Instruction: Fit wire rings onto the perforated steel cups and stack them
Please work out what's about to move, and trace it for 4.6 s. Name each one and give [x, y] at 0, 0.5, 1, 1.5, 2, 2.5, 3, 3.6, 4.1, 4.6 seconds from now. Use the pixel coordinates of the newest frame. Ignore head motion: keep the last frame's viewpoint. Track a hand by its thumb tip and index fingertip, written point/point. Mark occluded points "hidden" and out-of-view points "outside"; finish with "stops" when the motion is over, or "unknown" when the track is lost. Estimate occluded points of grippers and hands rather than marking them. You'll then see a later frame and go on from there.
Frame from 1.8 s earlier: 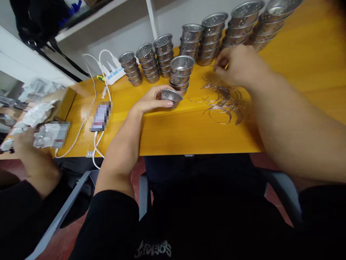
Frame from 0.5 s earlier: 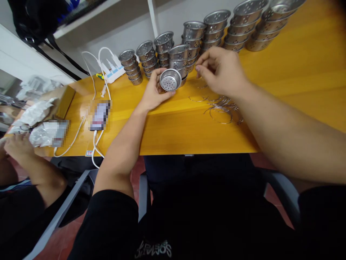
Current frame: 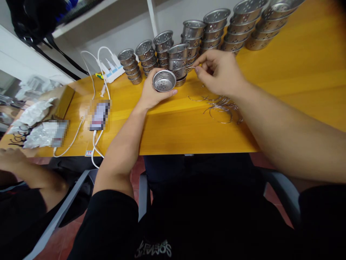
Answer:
perforated steel cup: [164, 82] [167, 80] [167, 82] [169, 79] [168, 80] [168, 80] [170, 83] [174, 86] [177, 86] [179, 87]
thin curved wire ring: [190, 68] [186, 74] [185, 74] [184, 75] [185, 75] [184, 74] [185, 76] [181, 80] [182, 79] [181, 83]
left hand: [174, 95]/[166, 71] [174, 94]/[166, 69] [177, 95]/[168, 73] [173, 91]/[169, 66] [176, 94]/[169, 67] [175, 94]/[169, 71] [178, 97]/[172, 74] [181, 100]/[177, 79] [186, 101]/[179, 77] [187, 99]/[181, 81]
right hand: [192, 70]/[191, 70] [185, 76]/[189, 76] [183, 77]/[189, 77] [182, 76]/[186, 77] [183, 76]/[188, 77] [183, 78]/[189, 76] [183, 78]/[189, 76] [175, 84]/[184, 84] [175, 81]/[184, 79] [175, 83]/[181, 83]

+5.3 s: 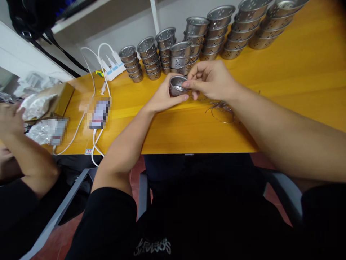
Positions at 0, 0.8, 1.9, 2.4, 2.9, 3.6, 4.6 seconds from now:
perforated steel cup: [178, 86] [176, 82] [175, 83] [173, 80] [181, 73] [191, 56] [181, 72]
stack of perforated steel cups: [180, 58] [180, 58] [180, 58] [180, 58] [180, 58] [178, 64] [173, 67]
left hand: [185, 100]/[182, 79] [183, 96]/[178, 73] [182, 94]/[175, 74] [180, 93]/[174, 70] [176, 87]/[175, 65] [178, 83]/[170, 64] [174, 79]/[167, 63]
right hand: [181, 88]/[189, 84] [180, 82]/[184, 78] [180, 90]/[180, 73] [181, 90]/[180, 83] [183, 88]/[187, 82] [194, 60]/[197, 66] [186, 72]/[188, 76]

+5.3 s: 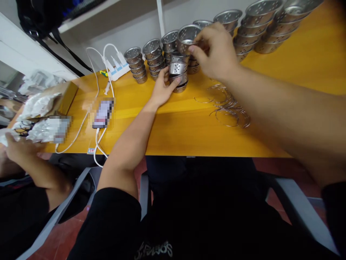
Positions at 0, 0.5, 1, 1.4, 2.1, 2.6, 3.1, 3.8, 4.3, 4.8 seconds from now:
perforated steel cup: [189, 39] [184, 50] [185, 53] [182, 54] [170, 59] [150, 62] [122, 66] [113, 65] [128, 72] [128, 72]
stack of perforated steel cups: [178, 73] [179, 74] [179, 79] [179, 78] [169, 81] [153, 81] [128, 84] [123, 83] [122, 83] hidden
left hand: [180, 79]/[175, 65] [180, 80]/[173, 67] [180, 78]/[172, 67] [183, 84]/[176, 68] [170, 86]/[164, 73] [152, 86]/[148, 75] [129, 84]/[123, 80] [118, 71]/[106, 73] [119, 80]/[111, 77] unknown
right hand: [188, 48]/[194, 49] [182, 61]/[188, 57] [176, 70]/[186, 58] [173, 69]/[185, 58] [181, 70]/[186, 42] [174, 89]/[175, 70] [174, 89]/[175, 69] [175, 88]/[175, 71] [174, 88]/[175, 71] [173, 88]/[175, 76]

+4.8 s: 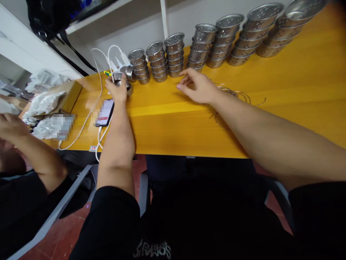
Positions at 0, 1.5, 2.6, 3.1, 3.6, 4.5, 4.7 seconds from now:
stack of perforated steel cups: [140, 69] [171, 83] [157, 77] stops
perforated steel cup: [137, 56] [169, 69] [154, 61] [167, 61] [184, 83] [181, 81] [180, 83]
thin curved wire ring: hidden hidden hidden hidden [218, 89] [194, 71] [194, 71]
right hand: [174, 89]/[176, 77] [182, 72]/[183, 71] [204, 38]/[206, 51] [217, 83]/[223, 76] [224, 90]/[225, 91] [191, 77]/[192, 72] [192, 74]/[194, 73]

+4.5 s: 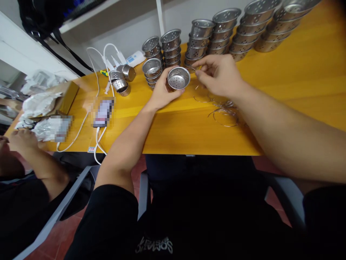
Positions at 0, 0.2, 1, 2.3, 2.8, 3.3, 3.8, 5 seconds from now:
perforated steel cup: [178, 79] [178, 81] [181, 79] [184, 82] [181, 82] [182, 82] [181, 80] [192, 72]
thin curved wire ring: [191, 69] [192, 68] [192, 64] [189, 73] [186, 81] [185, 85] [187, 78] hidden
left hand: [181, 90]/[177, 65] [185, 94]/[179, 67] [185, 88]/[179, 65] [192, 96]/[185, 70] [188, 94]/[184, 74] [189, 94]/[184, 75] [186, 90]/[182, 69] [161, 67]/[149, 44]
right hand: [188, 75]/[189, 70] [189, 72]/[192, 71] [189, 65]/[194, 67] [181, 73]/[188, 74] [189, 86]/[191, 82] [188, 89]/[189, 86] [182, 78]/[185, 72] [195, 82]/[194, 79]

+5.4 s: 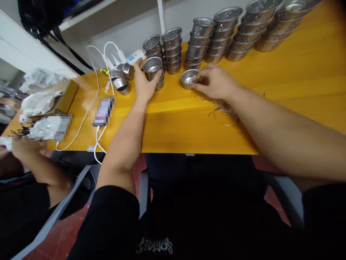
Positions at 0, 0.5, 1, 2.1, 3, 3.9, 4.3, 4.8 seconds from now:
perforated steel cup: [152, 66] [152, 67] [150, 66] [169, 71] [183, 83] [182, 81] [184, 81] [180, 83]
thin curved wire ring: hidden hidden [219, 85] [213, 73] [194, 69] [189, 72] [189, 72] [187, 85]
left hand: [162, 71]/[144, 55] [160, 71]/[146, 58] [162, 70]/[148, 53] [177, 84]/[168, 58] [186, 99]/[186, 76] [187, 96]/[182, 72] [191, 98]/[185, 71] [186, 93]/[186, 77]
right hand: [188, 88]/[192, 84] [218, 68]/[213, 64] [225, 88]/[226, 87] [223, 75]/[217, 72] [197, 71]/[197, 72] [189, 72]/[189, 74] [186, 76]/[186, 76] [188, 87]/[190, 84]

